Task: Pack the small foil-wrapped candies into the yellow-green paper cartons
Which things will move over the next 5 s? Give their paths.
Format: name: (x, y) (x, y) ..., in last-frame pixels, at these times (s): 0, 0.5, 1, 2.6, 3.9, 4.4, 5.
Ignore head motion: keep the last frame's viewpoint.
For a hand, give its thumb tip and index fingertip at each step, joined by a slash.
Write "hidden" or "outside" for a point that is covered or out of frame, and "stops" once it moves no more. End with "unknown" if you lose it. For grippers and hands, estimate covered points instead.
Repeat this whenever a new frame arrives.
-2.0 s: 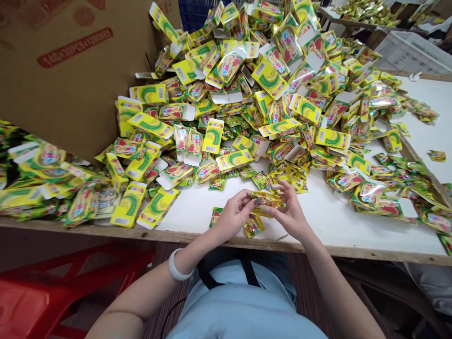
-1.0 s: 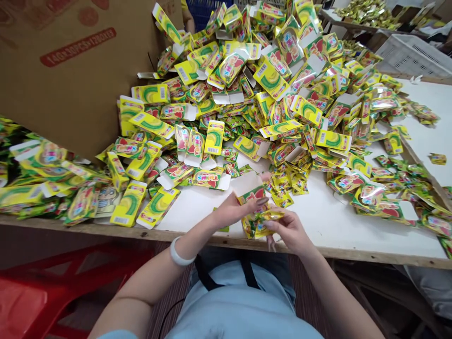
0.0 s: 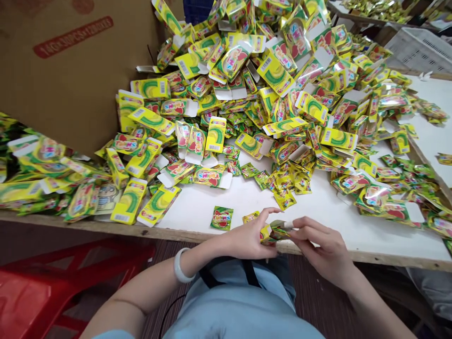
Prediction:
yellow-green paper carton: (267, 234) (276, 244) hidden hidden hidden hidden hidden
yellow foil candy: (251, 219) (251, 219) (251, 219) (308, 212) hidden hidden hidden
yellow-green paper carton: (212, 177) (212, 177) (212, 177) hidden (306, 239) hidden hidden
left hand: (276, 256)/(282, 214) (291, 273)/(292, 218) (226, 222)/(218, 214) unknown
right hand: (293, 231)/(290, 241) (281, 261)/(273, 267) (286, 222)/(289, 214) (289, 214)/(287, 207) (299, 245)/(294, 243) (357, 185)/(376, 172) (356, 206)/(344, 193)

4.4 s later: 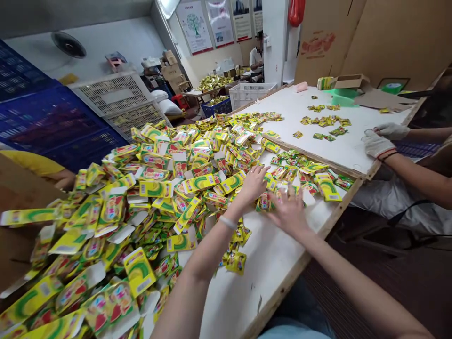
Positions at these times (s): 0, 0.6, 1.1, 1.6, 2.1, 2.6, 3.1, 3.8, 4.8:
yellow-green paper carton: hidden hidden hidden hidden (250, 211) (249, 264) hidden hidden hidden
left hand: (265, 184)/(268, 172) (241, 217)/(245, 200) (230, 231)/(233, 217) (216, 224)/(217, 215) (200, 255)/(203, 244) (233, 263)/(235, 246) (245, 255)/(244, 235) (204, 266)/(204, 254) (177, 267)/(180, 245)
right hand: (273, 209)/(272, 192) (291, 215)/(279, 211) (296, 186)/(296, 172) unknown

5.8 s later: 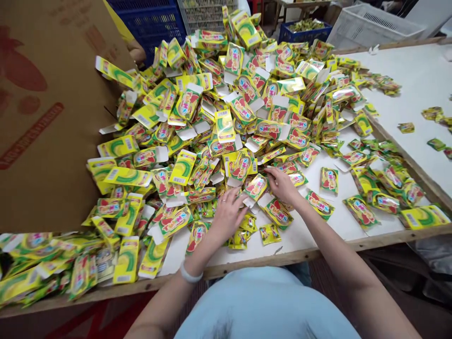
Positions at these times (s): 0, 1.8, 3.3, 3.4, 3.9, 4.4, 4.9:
bunch of yellow foil candies: hidden hidden (283, 191) (282, 196) (318, 215) (388, 243) (333, 230)
yellow-green paper carton: hidden hidden hidden hidden hidden (352, 195) (285, 205)
left hand: (249, 209)/(253, 197) (222, 174)/(227, 163) (273, 191)/(273, 187) (280, 197)/(278, 188) (308, 210)/(305, 206) (335, 196)/(355, 182) (305, 217)/(302, 212)
right hand: (270, 177)/(263, 171) (248, 173)/(246, 167) (284, 202)/(294, 196) (285, 204)/(292, 197) (313, 219)/(306, 206) (391, 244)/(377, 238) (344, 233)/(330, 229)

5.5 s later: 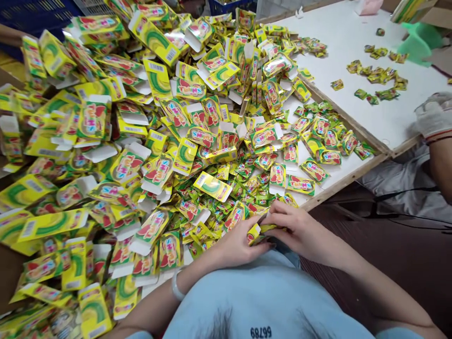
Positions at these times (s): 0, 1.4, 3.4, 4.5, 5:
yellow-green paper carton: hidden hidden (261, 169) (268, 212) hidden
left hand: (272, 246)/(276, 223) (237, 188)/(233, 185) (267, 174)/(261, 166) (278, 230)/(288, 182) (289, 155)/(300, 158)

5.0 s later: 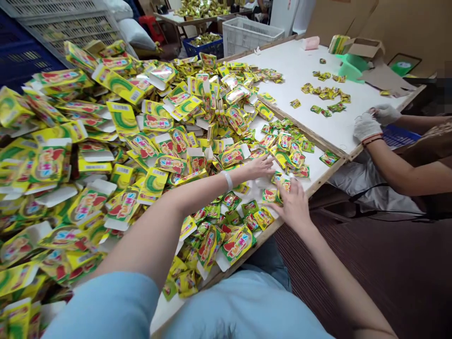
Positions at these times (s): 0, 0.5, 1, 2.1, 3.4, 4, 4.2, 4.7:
yellow-green paper carton: hidden (234, 173) (195, 206) hidden hidden hidden hidden hidden
bunch of green foil candies: hidden hidden hidden hidden (267, 199) (284, 210) (274, 205) (258, 198)
left hand: (260, 171)/(271, 173) (239, 182)/(246, 166) (189, 215)/(200, 192) unknown
right hand: (274, 197)/(278, 180) (274, 192)/(274, 184) (248, 211)/(249, 207) (253, 198)/(250, 192) (269, 198)/(273, 195) (288, 210)/(292, 210) (282, 206)/(282, 206) (262, 200)/(263, 201)

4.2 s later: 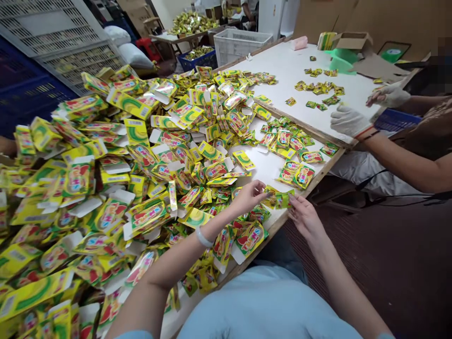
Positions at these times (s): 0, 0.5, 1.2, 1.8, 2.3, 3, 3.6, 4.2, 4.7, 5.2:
bunch of green foil candies: (280, 199) (264, 193) (273, 203) (281, 190) (247, 206) (261, 220) (257, 225) hidden hidden hidden
yellow-green paper carton: (244, 194) (245, 194) (247, 194) (229, 192) (237, 223) (250, 228) (246, 235) (251, 227) hidden hidden
green foil candy: hidden hidden hidden hidden hidden hidden hidden hidden (238, 197) (227, 196)
left hand: (268, 195)/(265, 191) (256, 197)/(254, 198) (248, 201)/(249, 190) (243, 199)/(242, 194) (256, 233)/(250, 226) (264, 245)/(264, 217) (265, 255)/(263, 236) unknown
right hand: (288, 198)/(288, 199) (268, 193)/(269, 196) (276, 205)/(275, 206) (284, 187)/(283, 184) (247, 209)/(241, 211) (269, 220)/(266, 218) (265, 228)/(264, 224) (268, 228)/(266, 229) (239, 199)/(245, 193) (228, 203)/(243, 197)

